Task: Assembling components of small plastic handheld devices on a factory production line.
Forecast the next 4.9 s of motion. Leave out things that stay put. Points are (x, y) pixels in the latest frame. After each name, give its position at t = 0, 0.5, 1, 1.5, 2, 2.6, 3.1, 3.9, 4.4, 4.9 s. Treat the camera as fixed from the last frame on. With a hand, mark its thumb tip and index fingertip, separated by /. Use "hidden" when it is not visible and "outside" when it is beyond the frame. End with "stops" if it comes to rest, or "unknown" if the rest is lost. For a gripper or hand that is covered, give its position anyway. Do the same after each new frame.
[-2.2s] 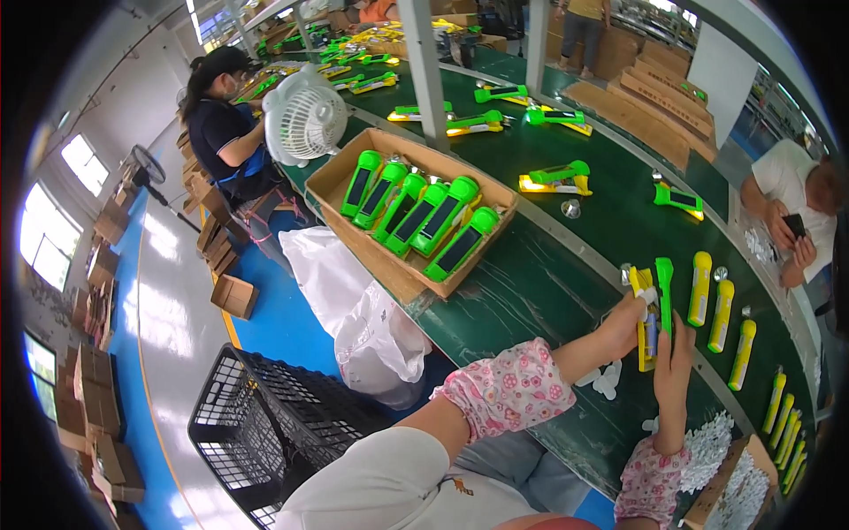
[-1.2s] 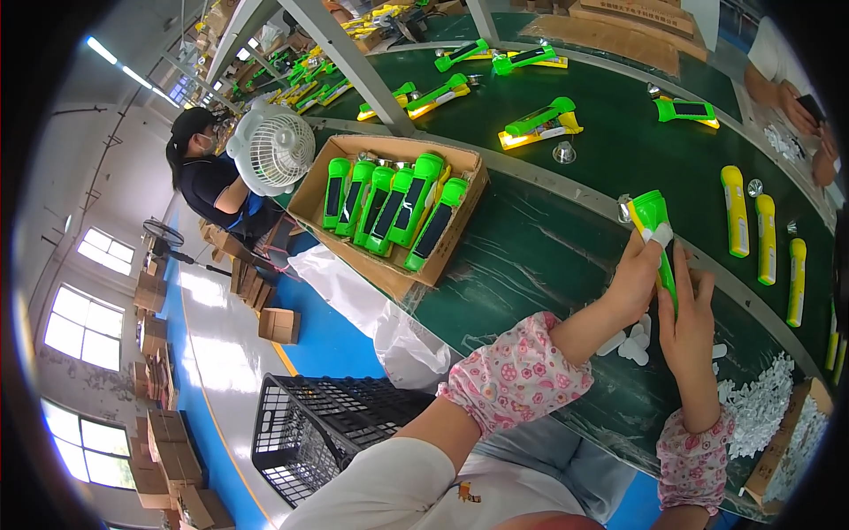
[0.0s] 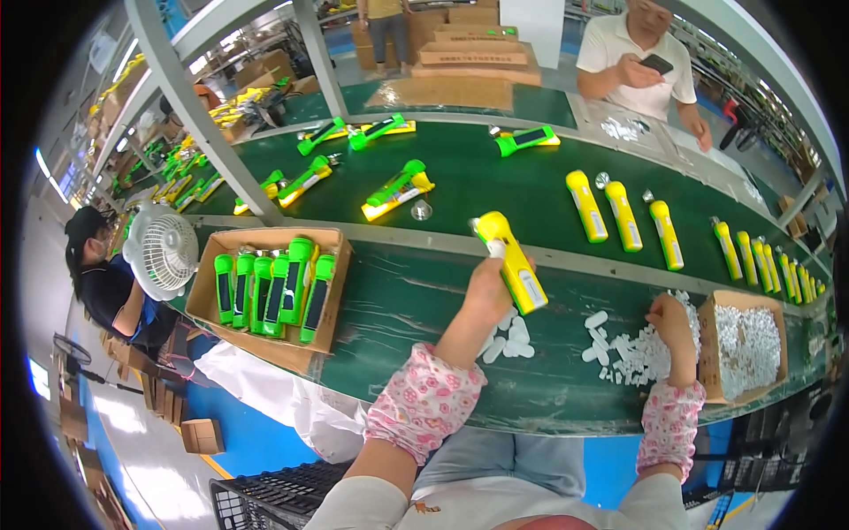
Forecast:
green and yellow flashlight: (509, 261) (538, 264) (545, 274) (541, 239) (510, 194) (522, 196) stops
green and yellow flashlight: (527, 139) (527, 139) (527, 139) (527, 139) (538, 142) (588, 200) (528, 243) (492, 229) (518, 237) (540, 247)
white oval plastic piece: hidden hidden hidden hidden hidden hidden hidden (523, 315) (560, 308) (603, 294)
left hand: (500, 245)/(517, 244) (523, 243)/(541, 242) (545, 272)/(543, 248) (541, 235)/(540, 220) (523, 198)/(507, 190) (530, 178)/(550, 189) (504, 247)/(536, 242) (487, 228)/(496, 214) (484, 224)/(520, 213) (515, 238)/(535, 226)
right hand: (650, 318)/(656, 311) (598, 269)/(597, 265) (557, 265)/(558, 258) (546, 226)/(562, 203) (559, 140)/(549, 117) (605, 226)/(610, 187) (540, 286)/(569, 251) (523, 327)/(531, 296) (559, 312)/(553, 309) (605, 296)/(599, 285)

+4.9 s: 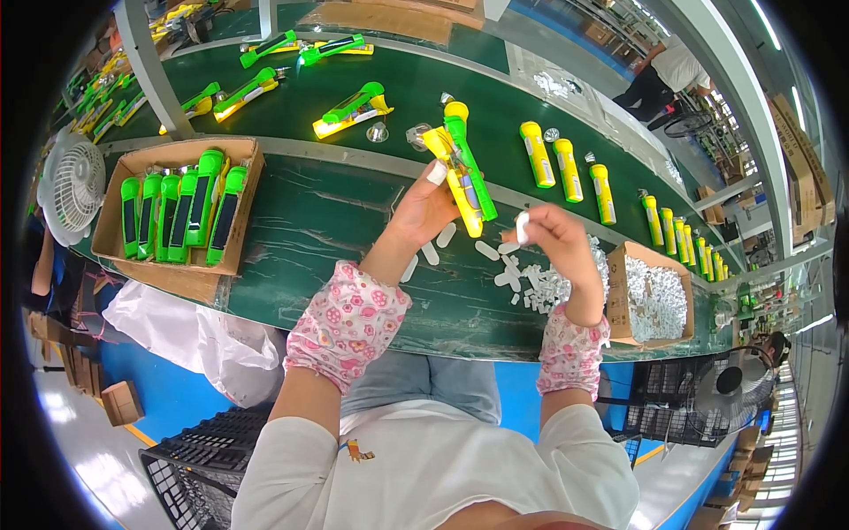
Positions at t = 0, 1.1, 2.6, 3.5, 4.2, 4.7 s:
green and yellow flashlight: (462, 176) (450, 179) (423, 180) (421, 175) (412, 170) (425, 174)
left hand: (440, 162)/(460, 155) (440, 164)/(455, 154) (414, 164)/(420, 159) (405, 148)/(414, 139) (404, 163)/(428, 177) (430, 154)/(444, 175)
right hand: (524, 229)/(519, 218) (463, 192)/(476, 164) (453, 201)/(451, 175) (431, 220)/(423, 221) (558, 258)/(561, 261) (561, 253)/(563, 251)

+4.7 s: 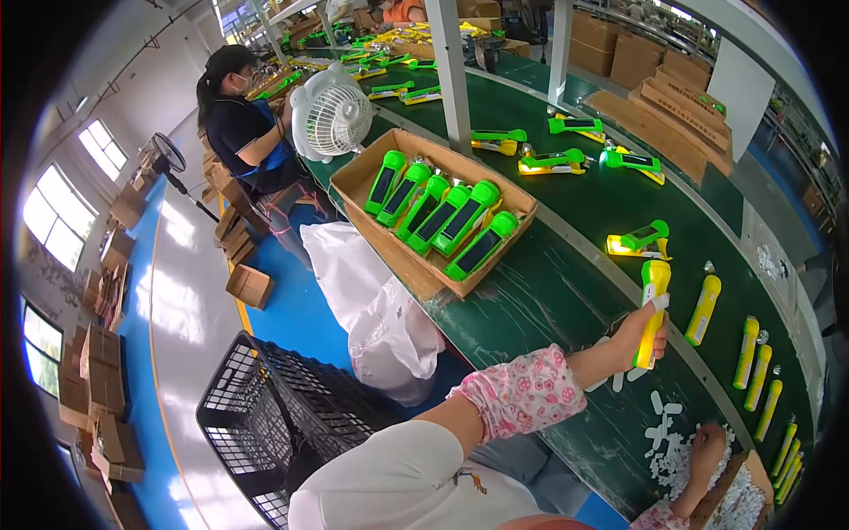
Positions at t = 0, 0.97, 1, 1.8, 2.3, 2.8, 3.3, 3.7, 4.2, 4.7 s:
green and yellow flashlight: (651, 313) (670, 354) (669, 351) (671, 359) (681, 345) (665, 353) (665, 354) (666, 341) (739, 344) (748, 362)
green and yellow flashlight: (638, 241) (638, 241) (638, 241) (638, 241) (638, 241) (638, 241) (638, 241) (638, 241) (667, 267) (712, 316)
left hand: (662, 297)/(662, 320) (670, 346)/(678, 337) (670, 343)/(678, 334) (678, 367)/(678, 332) (669, 368)/(676, 328) (677, 340)/(678, 334) (672, 342)/(676, 331) (660, 327)/(665, 321) (655, 268)/(645, 230) (678, 324)/(674, 289)
right hand: (701, 434)/(703, 433) (679, 362)/(683, 359) (681, 357)/(685, 353) (692, 360)/(698, 353) (688, 355)/(710, 328) (687, 349)/(702, 326) (681, 351)/(698, 322) (645, 363)/(680, 324) (727, 346)/(732, 350) (709, 324)/(719, 311)

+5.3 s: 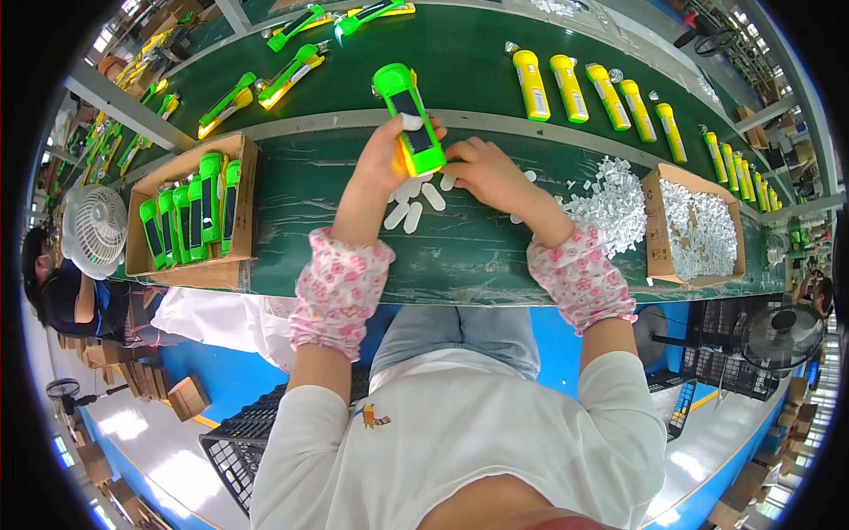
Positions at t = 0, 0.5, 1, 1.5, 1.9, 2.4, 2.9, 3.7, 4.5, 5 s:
green and yellow flashlight: (409, 121) (422, 116) (454, 132) (442, 119) (409, 121) (399, 125) (390, 121) (387, 124) (390, 133) (401, 122)
white oval plastic piece: (448, 180) (467, 176) (445, 113) (433, 113) hidden hidden hidden hidden hidden hidden
left hand: (416, 120)/(426, 115) (396, 101)/(433, 100) (421, 108)/(452, 99) (418, 112)/(434, 99) (392, 112)/(397, 106) (391, 117)/(402, 112) (368, 101)/(376, 95) (374, 102)/(376, 97) (367, 111)/(370, 85) (375, 102)/(403, 98)
right hand: (460, 183)/(448, 169) (477, 177)/(471, 174) (457, 123)/(452, 106) (454, 131)/(453, 91) (440, 133)/(436, 113) (426, 154)/(425, 118) (416, 155)/(408, 116) (422, 154)/(413, 117) (410, 196)/(401, 175) (448, 182)/(449, 135)

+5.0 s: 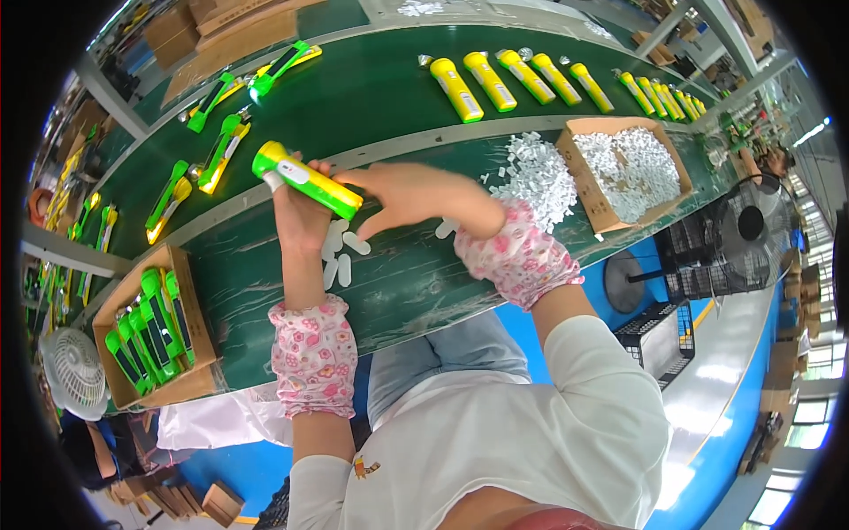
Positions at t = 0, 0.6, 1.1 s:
green and yellow flashlight: (306, 180) (309, 199) (308, 196)
left hand: (274, 170)/(300, 156) (287, 173)/(311, 175) (289, 172)/(311, 173)
right hand: (366, 224)/(354, 177) (508, 203)/(537, 175) (465, 195)/(466, 172)

